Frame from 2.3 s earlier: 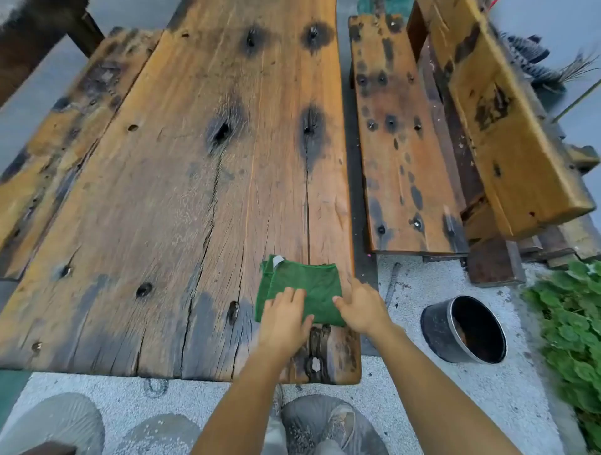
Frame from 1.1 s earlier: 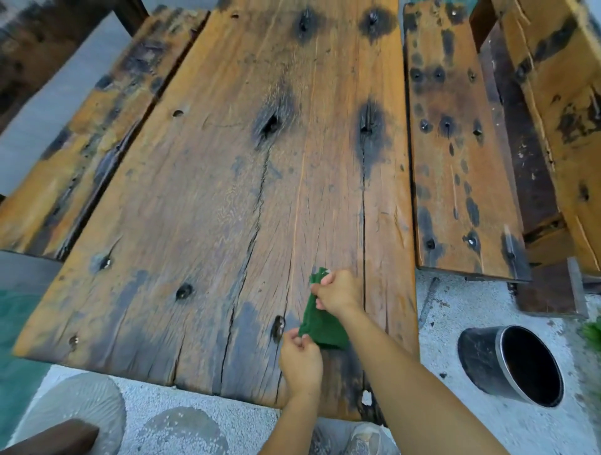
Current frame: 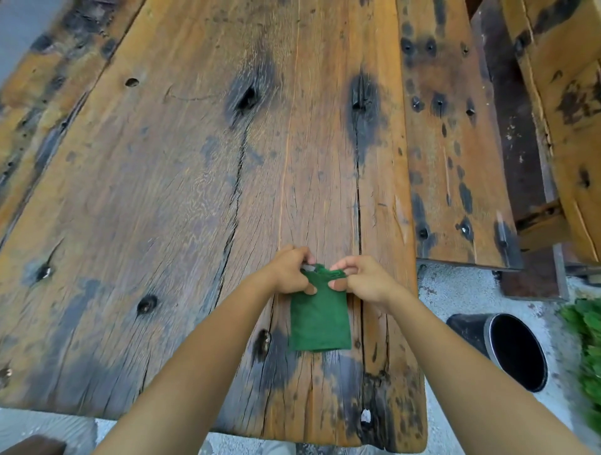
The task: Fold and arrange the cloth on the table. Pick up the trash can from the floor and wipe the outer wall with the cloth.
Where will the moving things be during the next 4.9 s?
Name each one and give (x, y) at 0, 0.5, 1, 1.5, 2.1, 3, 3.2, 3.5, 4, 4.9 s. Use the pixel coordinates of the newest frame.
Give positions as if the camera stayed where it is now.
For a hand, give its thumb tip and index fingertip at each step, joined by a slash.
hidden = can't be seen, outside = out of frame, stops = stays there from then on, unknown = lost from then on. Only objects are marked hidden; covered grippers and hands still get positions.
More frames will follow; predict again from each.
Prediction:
green cloth: (320, 311) (324, 283) (327, 303) (326, 306) (385, 298) hidden hidden hidden hidden outside
left hand: (312, 291)/(310, 267) (313, 263)/(312, 255) (316, 324)/(313, 306) (316, 302)/(312, 277) (394, 299)/(382, 295) unknown
right hand: (333, 287)/(331, 277) (341, 264)/(341, 252) (345, 326)/(341, 319) (334, 302)/(346, 286) (391, 291)/(392, 269) unknown

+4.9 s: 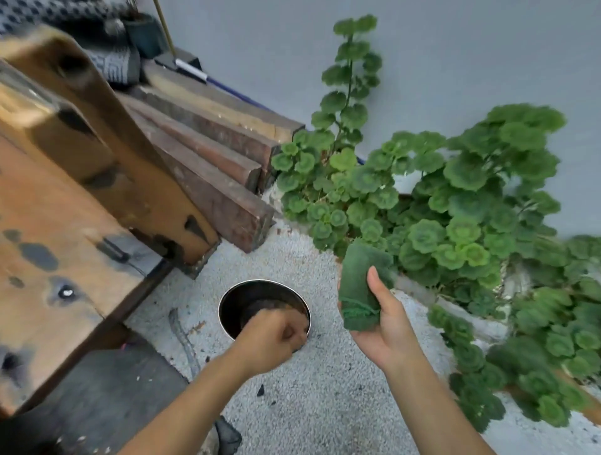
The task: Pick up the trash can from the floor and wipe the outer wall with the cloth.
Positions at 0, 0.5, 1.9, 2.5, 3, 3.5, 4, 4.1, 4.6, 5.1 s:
green cloth: (362, 285) (327, 304) (294, 305) (295, 287) (289, 311) (289, 294) (286, 301) (288, 316) (284, 294) (278, 298)
black trash can with silver rim: (263, 311) (263, 311) (269, 285) (270, 289) stops
left hand: (301, 331)/(304, 328) (282, 346)/(288, 353) (268, 255)/(268, 259) (270, 258)/(274, 257) (268, 256)/(272, 254) (268, 260)/(272, 255) (265, 257)/(271, 253) (265, 256)/(271, 252) (262, 257)/(269, 257) (253, 259)/(250, 267)
right hand: (366, 272)/(347, 268) (331, 292)/(321, 288) (304, 311)/(294, 303) (291, 280)/(291, 277) (284, 303)/(287, 304) (287, 288)/(289, 283) (280, 298)/(289, 291) (282, 314)/(290, 307) (282, 288)/(284, 283) (273, 294)/(278, 289)

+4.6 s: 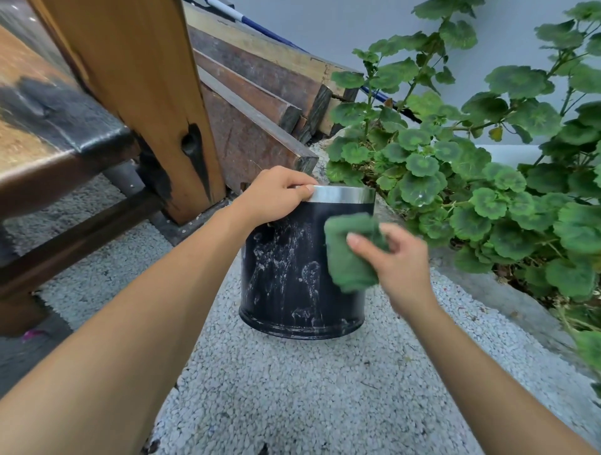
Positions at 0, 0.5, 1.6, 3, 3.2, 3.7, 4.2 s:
green cloth: (351, 251) (327, 267) (312, 257) (293, 340) (289, 305) (284, 227) (285, 342)
left hand: (307, 186)/(319, 191) (290, 187)/(282, 203) (285, 189)/(278, 207) (282, 188)/(287, 189) (282, 191)/(287, 192) (272, 188)/(282, 190) (265, 191)/(272, 196)
right hand: (348, 239)/(353, 230) (319, 259)/(329, 251) (306, 240)/(322, 238) (287, 328)/(312, 330) (283, 289)/(302, 292) (284, 206)/(311, 219) (278, 329)/(304, 331)

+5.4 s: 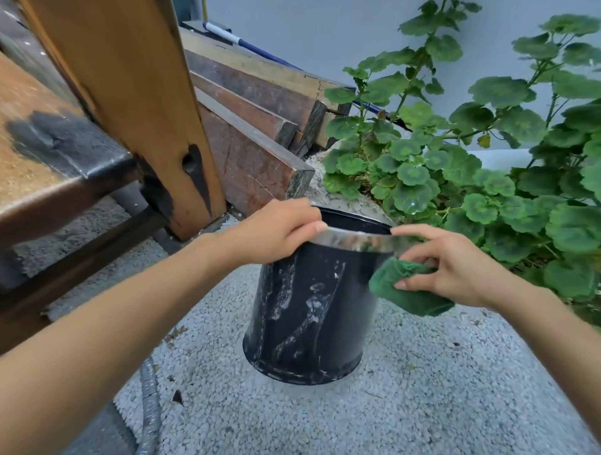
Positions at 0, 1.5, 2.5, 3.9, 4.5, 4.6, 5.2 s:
green cloth: (408, 288) (356, 218) (334, 227) (318, 362) (300, 258) (300, 297) (327, 294)
black trash can with silver rim: (317, 298) (319, 290) (316, 294) (307, 288) (308, 299) (306, 294) (307, 316)
left hand: (321, 224)/(302, 239) (307, 204)/(290, 221) (303, 208)/(289, 224) (291, 195)/(310, 211) (274, 163)/(304, 218) (273, 164)/(303, 216) (297, 211)/(303, 259)
right hand: (396, 288)/(395, 279) (355, 202)/(351, 198) (329, 210)/(332, 206) (309, 358)/(318, 356) (288, 244)/(299, 240) (288, 287)/(302, 283) (309, 286)/(316, 273)

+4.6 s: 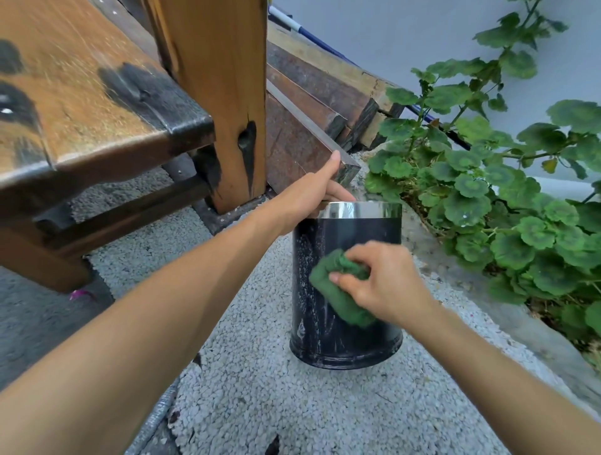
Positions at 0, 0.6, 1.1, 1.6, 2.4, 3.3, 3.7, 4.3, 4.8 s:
green cloth: (340, 286) (373, 288) (436, 338) (466, 255) (399, 374) (391, 365) (447, 254) (379, 373) (452, 253)
black trash can with silver rim: (346, 284) (348, 306) (364, 322) (362, 303) (370, 282) (371, 283) (374, 294) (375, 291) (375, 298)
left hand: (338, 152)/(355, 208) (356, 202)/(350, 250) (369, 252)/(330, 265) (415, 202)/(366, 214) (420, 182)/(373, 194) (420, 184)/(375, 195) (429, 193)/(389, 203) (426, 193)/(389, 202) (422, 195)/(379, 205)
right hand: (331, 275)/(344, 273) (356, 277)/(365, 265) (418, 334)/(426, 327) (478, 236)/(469, 230) (395, 372)/(395, 365) (389, 363)/(381, 348) (448, 240)/(442, 232) (385, 368)/(373, 351) (457, 236)/(452, 225)

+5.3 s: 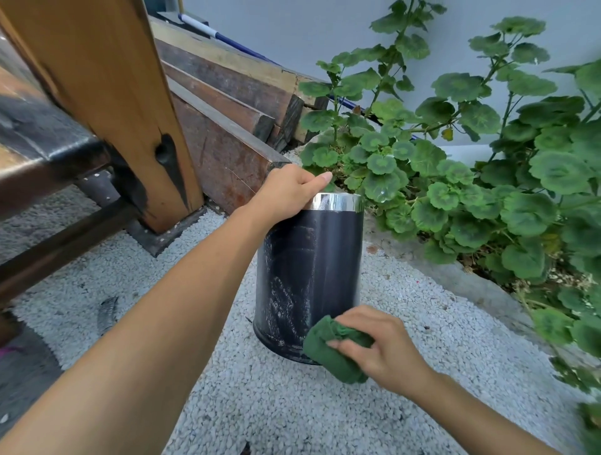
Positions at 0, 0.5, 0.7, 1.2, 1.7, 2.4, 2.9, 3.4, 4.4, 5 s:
green cloth: (335, 348) (345, 223) (321, 287) (328, 298) (367, 302) (350, 248) (327, 324) (351, 217) (329, 222) (316, 319)
black trash can with silver rim: (309, 277) (308, 291) (308, 285) (308, 288) (309, 304) (287, 273) stops
left hand: (328, 173)/(295, 196) (327, 181)/(295, 209) (326, 178)/(292, 204) (328, 182)/(299, 213) (316, 209)/(280, 240) (323, 181)/(287, 203) (284, 173)/(254, 200) (303, 178)/(272, 207) (289, 179)/(259, 203) (290, 178)/(265, 208)
right hand: (334, 342)/(327, 330) (341, 205)/(345, 195) (320, 279)/(325, 275) (327, 288)/(330, 283) (346, 289)/(359, 286) (347, 241)/(346, 231) (328, 321)/(325, 317) (352, 205)/(349, 194) (329, 212)/(329, 202) (317, 314)/(311, 305)

